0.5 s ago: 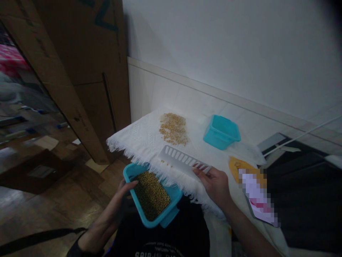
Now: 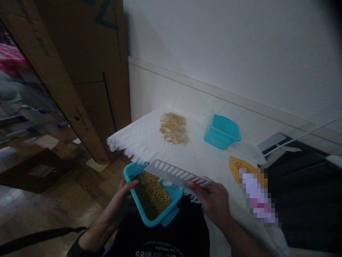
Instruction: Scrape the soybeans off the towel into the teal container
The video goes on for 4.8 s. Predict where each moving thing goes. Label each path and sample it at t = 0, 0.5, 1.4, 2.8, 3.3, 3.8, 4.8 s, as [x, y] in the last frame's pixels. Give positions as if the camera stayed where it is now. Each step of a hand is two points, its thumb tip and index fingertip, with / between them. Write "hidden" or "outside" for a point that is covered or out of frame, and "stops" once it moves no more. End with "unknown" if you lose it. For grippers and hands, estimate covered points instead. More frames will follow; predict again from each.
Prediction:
teal container with beans: [152, 195] [152, 195] [153, 195] [154, 198] [153, 199] [151, 198] [159, 202]
white slotted plastic scraper: [176, 176] [204, 143] [200, 144] [190, 147] [189, 147] [186, 150] [202, 160]
left hand: [139, 180]/[136, 176] [141, 178]/[137, 174] [141, 181]/[141, 177] [139, 180]/[137, 175] [138, 182]/[139, 177] [137, 180]/[135, 175] [147, 185]/[145, 174]
right hand: [189, 180]/[186, 184] [209, 150]/[207, 154] [205, 150]/[203, 156] [198, 155]/[197, 159] [197, 156]/[197, 161] [194, 158]/[194, 162] [214, 168]/[212, 172]

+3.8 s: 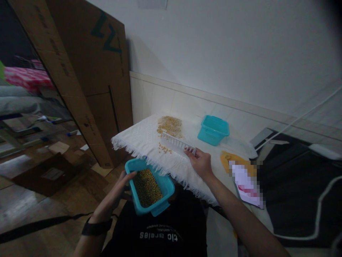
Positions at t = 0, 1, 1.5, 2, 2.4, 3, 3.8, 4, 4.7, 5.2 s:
teal container with beans: [149, 188] [156, 191] [154, 188] [153, 186] [152, 184] [154, 185] [153, 184] stops
white slotted plastic scraper: [178, 145] [191, 151] [189, 155] [187, 156] [185, 157] [183, 150] [185, 154] [183, 155] [177, 156] [184, 150]
left hand: [136, 170]/[136, 170] [144, 174]/[144, 169] [142, 172]/[139, 164] [141, 171]/[138, 163] [140, 170]/[136, 164] [142, 170]/[138, 165] [141, 170]/[136, 162] [139, 169]/[136, 164] stops
right hand: [185, 150]/[186, 155] [199, 156]/[201, 162] [195, 159]/[197, 165] [194, 160]/[197, 167] [192, 162]/[193, 166] [190, 156]/[192, 160] [191, 159]/[194, 166] [190, 159]/[192, 165] [185, 162]/[186, 166] [189, 156]/[191, 160]

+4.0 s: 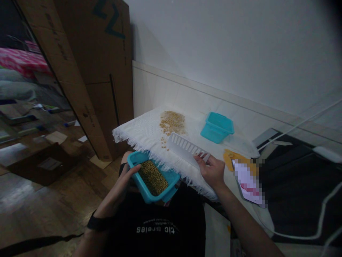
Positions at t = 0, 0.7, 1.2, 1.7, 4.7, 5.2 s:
white slotted plastic scraper: [188, 150] [182, 151] [188, 145] [186, 146] [177, 138] [175, 140]
right hand: [194, 155]/[196, 161] [190, 157]/[190, 161] [194, 151]/[195, 155] [192, 152]/[193, 155] [183, 144]/[186, 151] [180, 146]/[184, 152]

